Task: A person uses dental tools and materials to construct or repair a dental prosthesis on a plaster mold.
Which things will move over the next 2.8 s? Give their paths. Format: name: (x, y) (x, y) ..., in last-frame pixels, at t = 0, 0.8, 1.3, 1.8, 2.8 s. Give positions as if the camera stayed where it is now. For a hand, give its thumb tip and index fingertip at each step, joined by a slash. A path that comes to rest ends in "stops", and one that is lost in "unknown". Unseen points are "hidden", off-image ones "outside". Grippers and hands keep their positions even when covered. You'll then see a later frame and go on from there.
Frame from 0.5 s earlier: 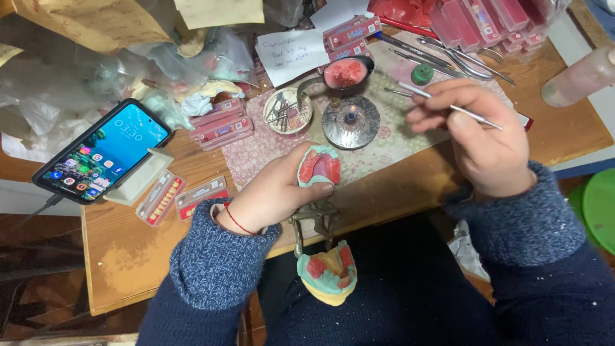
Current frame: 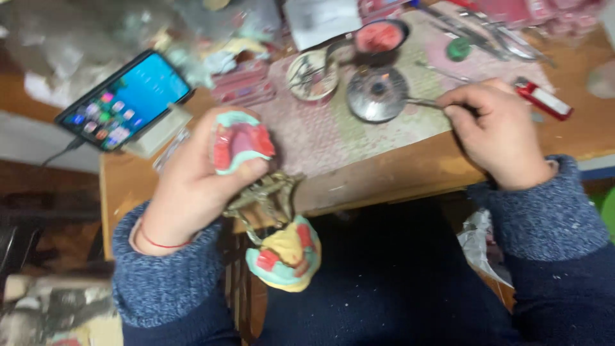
metal articulator with plaster dental molds: (264, 200) (204, 249) (207, 243) (211, 243) (293, 217)
slim metal wax spatula: (440, 105) (449, 115) stops
left hand: (265, 169)/(254, 128) (193, 223)/(185, 187) (197, 211)/(189, 178) (210, 211)/(195, 172) (320, 199)/(329, 162)
right hand: (450, 110)/(448, 103) (332, 209)/(343, 147) (579, 178)/(589, 184) (259, 162)/(260, 153) (360, 134)/(353, 124)

